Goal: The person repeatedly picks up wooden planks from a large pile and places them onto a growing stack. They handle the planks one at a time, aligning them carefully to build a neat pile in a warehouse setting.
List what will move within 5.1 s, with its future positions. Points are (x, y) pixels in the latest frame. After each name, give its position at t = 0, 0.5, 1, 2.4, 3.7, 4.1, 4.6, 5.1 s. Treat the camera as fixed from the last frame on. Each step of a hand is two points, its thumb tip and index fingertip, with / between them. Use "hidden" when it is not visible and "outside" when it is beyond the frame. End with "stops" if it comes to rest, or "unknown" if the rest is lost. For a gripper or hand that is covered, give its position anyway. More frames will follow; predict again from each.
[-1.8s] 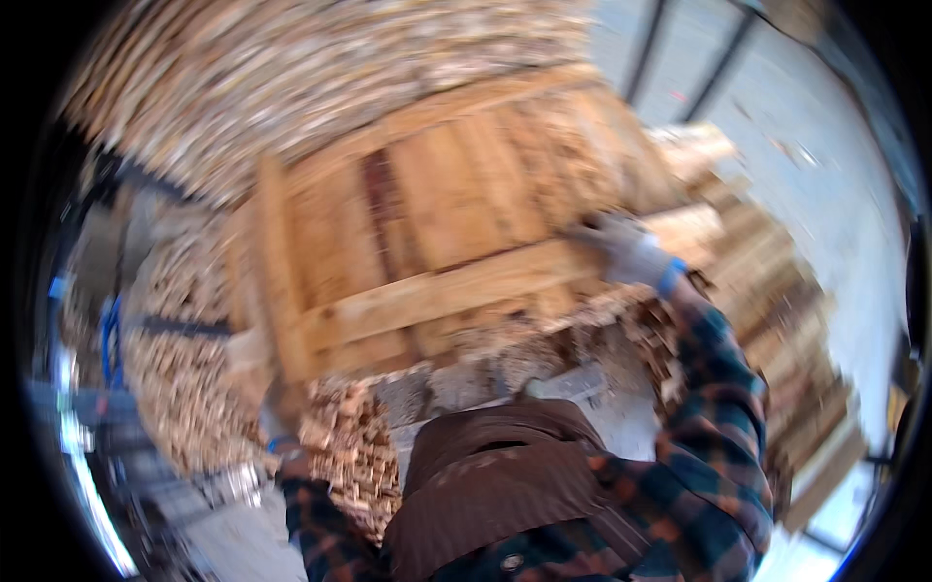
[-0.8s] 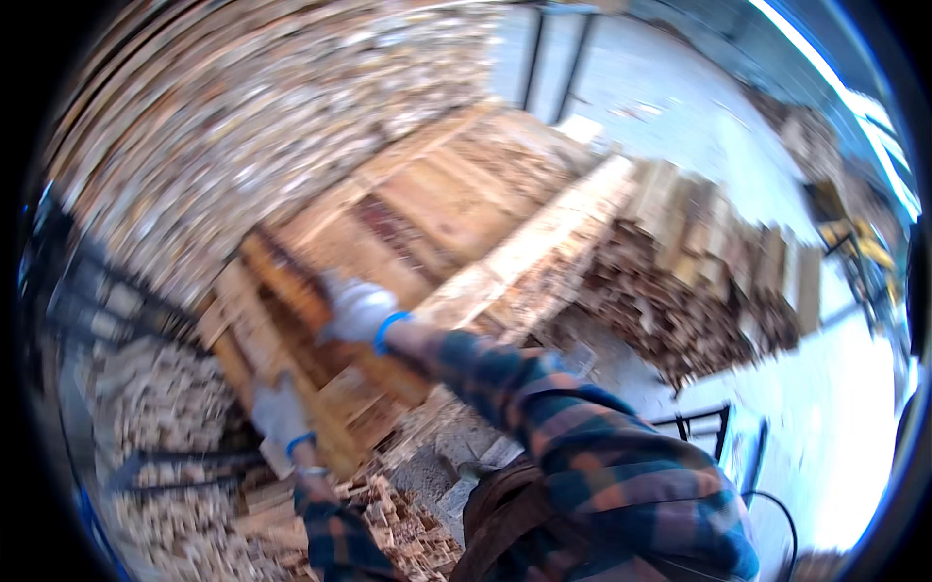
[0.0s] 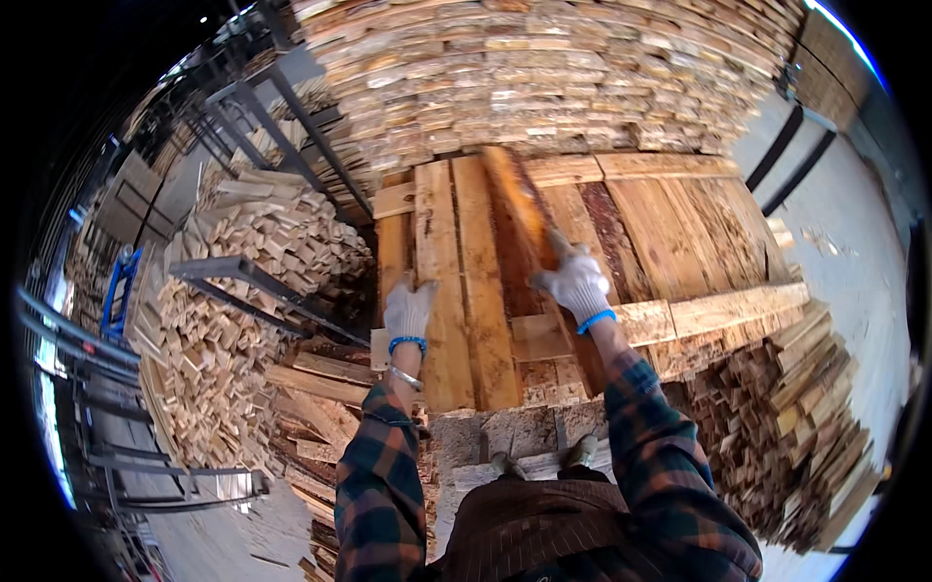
light wooden plank: (440, 284) (403, 279) (394, 280) hidden hidden (399, 293) stops
golden wooden plank: (484, 279) (446, 278) (435, 279) hidden hidden (432, 288) stops
orange plank with bark edge: (545, 259) (485, 277) (475, 272) stops
pale wooden slat: (743, 306) (743, 306) (743, 306) (799, 357) (817, 272) (748, 298) (718, 308) (701, 343)
left hand: (431, 281)/(409, 276) (389, 282)/(384, 280) (371, 284)/(369, 281) (760, 262)/(738, 233) (730, 473)/(734, 469) (631, 341)/(595, 286) (643, 339)/(607, 295) (415, 493)/(401, 492)
right hand: (526, 281)/(551, 234) (487, 275)/(489, 244) (476, 267)/(481, 234) (780, 383)/(799, 338) (796, 289)/(809, 261) (724, 330)/(714, 284) (738, 318)/(723, 274) (488, 457)/(485, 449)

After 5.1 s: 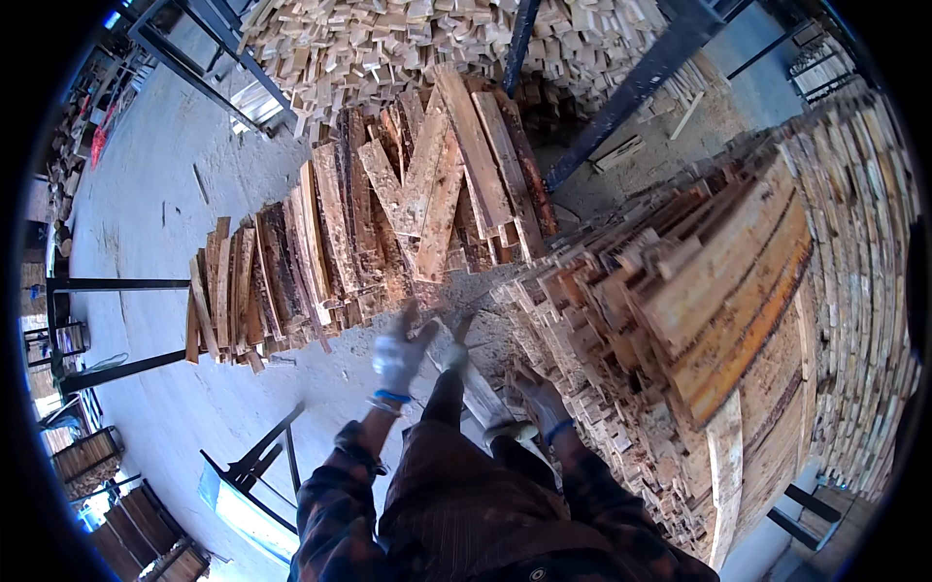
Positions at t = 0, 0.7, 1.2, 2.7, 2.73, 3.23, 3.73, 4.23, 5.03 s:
sawdust-covered plank: (424, 167) (418, 172) (414, 177) (429, 219) (429, 218) (437, 220) (430, 223) (435, 230) (432, 311)
brown plank with thin bark edge: (473, 145) (473, 145) (473, 145) (466, 170) (464, 171) (477, 172) (465, 207) (460, 224) (475, 306)
long light rough plank: (441, 211) (417, 196) (430, 199) (449, 258) (450, 257) (459, 261) (451, 265) (452, 319) hidden
left hand: (435, 329)/(420, 308) (406, 221)/(395, 214) (403, 236)/(408, 233) (412, 294)/(414, 285) (412, 293)/(414, 284) (410, 296)/(411, 291) (405, 282)/(416, 282) (423, 300)/(422, 294) (415, 359)/(422, 351)
right hand: (517, 379)/(515, 364) (442, 240)/(466, 255) (435, 254)/(458, 251) (495, 246)/(512, 215) (496, 247)/(512, 219) (503, 258)/(526, 231) (496, 278)/(507, 280) (475, 278)/(475, 282) (480, 322)/(477, 313)

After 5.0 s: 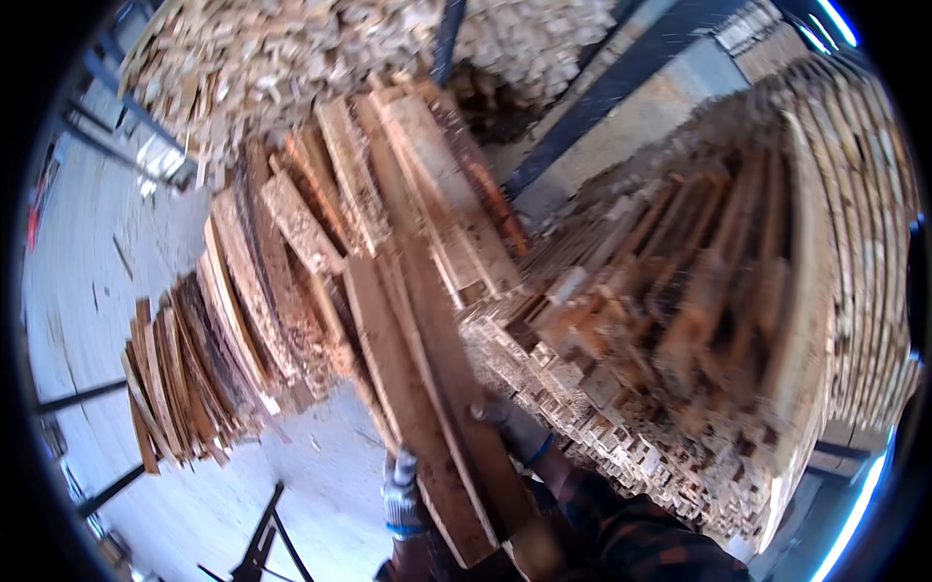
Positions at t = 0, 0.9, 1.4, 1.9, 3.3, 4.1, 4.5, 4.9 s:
light wooden plank: hidden (818, 246) (818, 246) (818, 246) (818, 246) (818, 246) (776, 209) (749, 194)
golden wooden plank: hidden (815, 284) (815, 284) (815, 284) (815, 284) (815, 284) (806, 279) (790, 268)
orange plank with bark edge: hidden (815, 321) (815, 321) (815, 321) (815, 321) (815, 321) (807, 314) (789, 306)
smooth pinkish plank: hidden (899, 344) (815, 355) (815, 346) (804, 360) (804, 360) (788, 349) (777, 342)
sawdust-covered plank: (400, 400) (859, 423) (830, 424) (830, 424) (830, 424) (830, 424) (806, 383) (788, 376)
brown plank with thin bark edge: (459, 386) (872, 465) (863, 483) stops
long light rough plank: hidden (753, 545) (780, 450) (793, 479) stops
left hand: (397, 458)/(401, 443) (862, 432)/(840, 392) (813, 397)/(806, 343) (813, 393)/(817, 341) (785, 322)/(792, 263) (797, 247)/(775, 204) (751, 205)/(729, 176) (734, 188)/(717, 162)
right hand: (470, 405)/(458, 383) (864, 442)/(849, 411) (815, 434)/(828, 412) (810, 451)/(824, 433) (800, 406)/(789, 394) (799, 405)/(803, 393) (790, 404)/(793, 396) (795, 390)/(789, 395)

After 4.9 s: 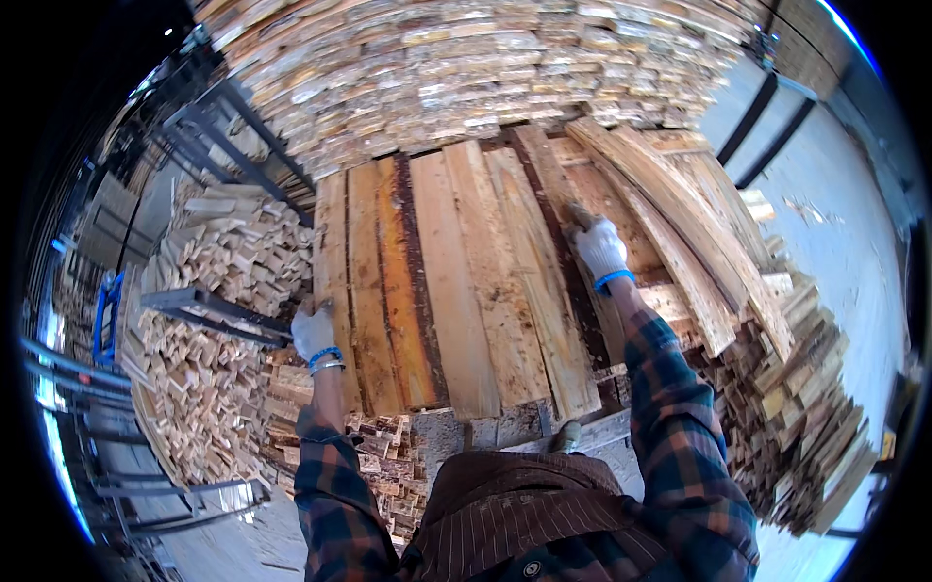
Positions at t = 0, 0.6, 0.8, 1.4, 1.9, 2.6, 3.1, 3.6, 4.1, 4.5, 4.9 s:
pale tapered plank: (542, 284) (535, 260) stops
plain tan plank: (673, 262) (673, 262) (673, 262) (669, 268) (610, 276) (596, 230) stops
brown plank with thin bark edge: (667, 211) (667, 211) (667, 211) (666, 202) (635, 229) (638, 222) (546, 194) (415, 186) stops
long light rough plank: (714, 233) (714, 233) (714, 233) (714, 233) (714, 233) (714, 233) (714, 233) (714, 233) (714, 233) (676, 203) (438, 335)
left hand: (324, 302)/(316, 297) (443, 392)/(403, 345) (491, 413)/(456, 347) (525, 357)/(494, 325) (594, 332)/(566, 275) (642, 354)/(626, 294) (368, 333)/(315, 330) (352, 326)/(307, 329) (333, 331)/(299, 334) (317, 323)/(300, 330) (287, 376)/(308, 367)
right hand: (572, 228)/(589, 223) (563, 403)/(542, 358) (557, 411)/(529, 358) (676, 251)/(688, 212) (627, 248)/(637, 220) (643, 252)/(648, 228) (599, 247)/(579, 198) (473, 183)/(447, 162) (615, 193)/(614, 146) (688, 246)/(688, 209) (511, 358)/(468, 314)

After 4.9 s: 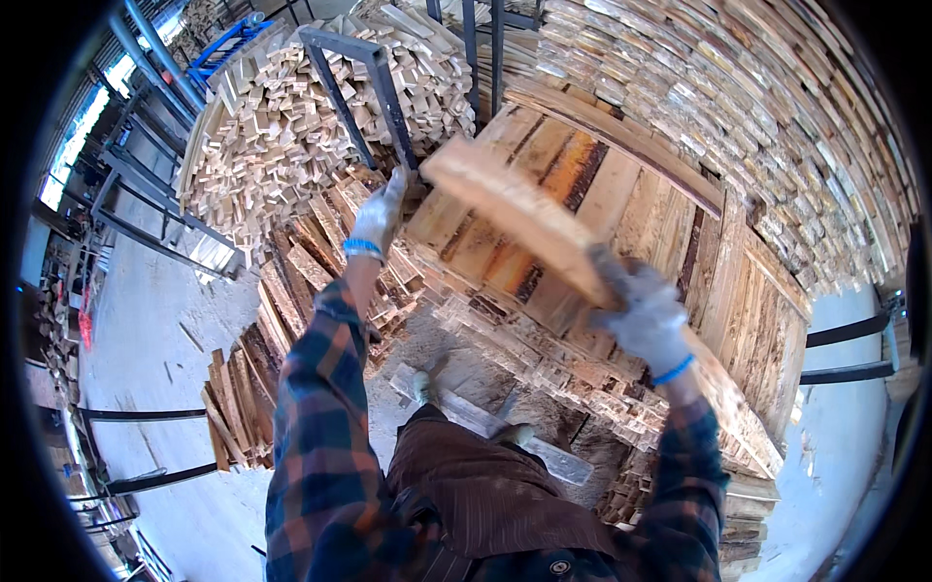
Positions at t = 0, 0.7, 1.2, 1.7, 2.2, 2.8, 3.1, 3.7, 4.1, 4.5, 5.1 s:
long light rough plank: (568, 247) (528, 250) (594, 304) stops
bundle of planks with reddish bark: hidden hidden (386, 223) (386, 223) (429, 218) (387, 233) (364, 245) (364, 290) (370, 311) (350, 327) (618, 61)
left hand: (399, 172)/(413, 186) (414, 207)/(416, 197) (374, 314)/(373, 315) (366, 335)/(365, 333) (427, 285)/(431, 284) (396, 285)/(401, 290) (351, 282)/(359, 290) (352, 343)/(358, 337) (367, 349)/(363, 340) (357, 381)/(353, 378) (535, 186)/(526, 141)
right hand: (598, 316)/(603, 254) (547, 293)/(562, 247) (448, 391)/(441, 350) (405, 243)/(425, 247) (464, 223)/(481, 227) (418, 239)/(427, 246) (382, 254)/(390, 260) (387, 303)/(390, 310) (388, 323)/(395, 323) (367, 342)/(372, 337) (763, 224)/(756, 129)

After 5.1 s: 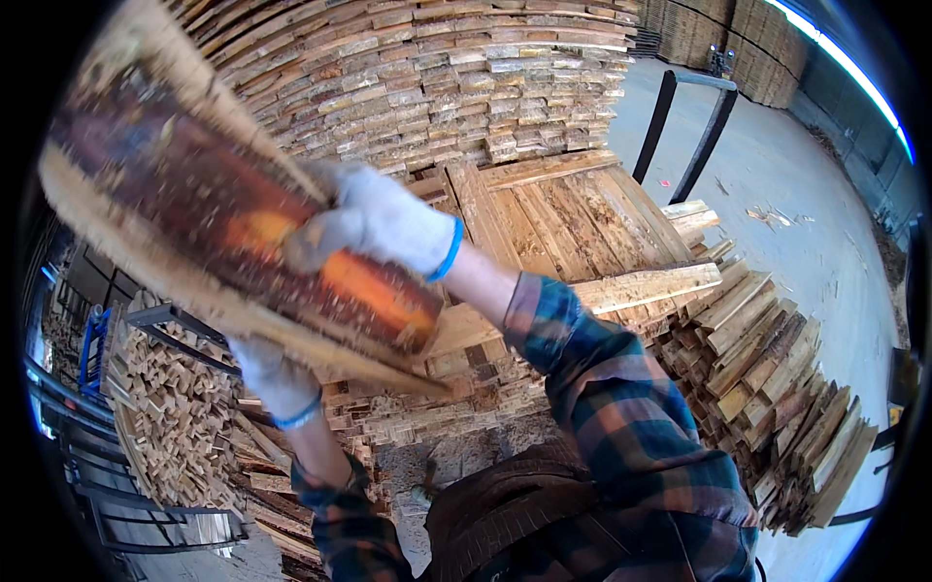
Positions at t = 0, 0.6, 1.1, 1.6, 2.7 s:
bundle of planks with reddish bark: (240, 226) (396, 139) (560, 171) (612, 239) (604, 246)
left hand: (262, 335)/(243, 315) (379, 236)/(368, 209) (525, 158)/(515, 157) (572, 223)/(553, 231) (426, 267)/(397, 260)
right hand: (300, 249)/(282, 192) (470, 192)/(473, 153) (587, 146)/(587, 181) (659, 208)/(653, 222) (601, 270)/(581, 245)

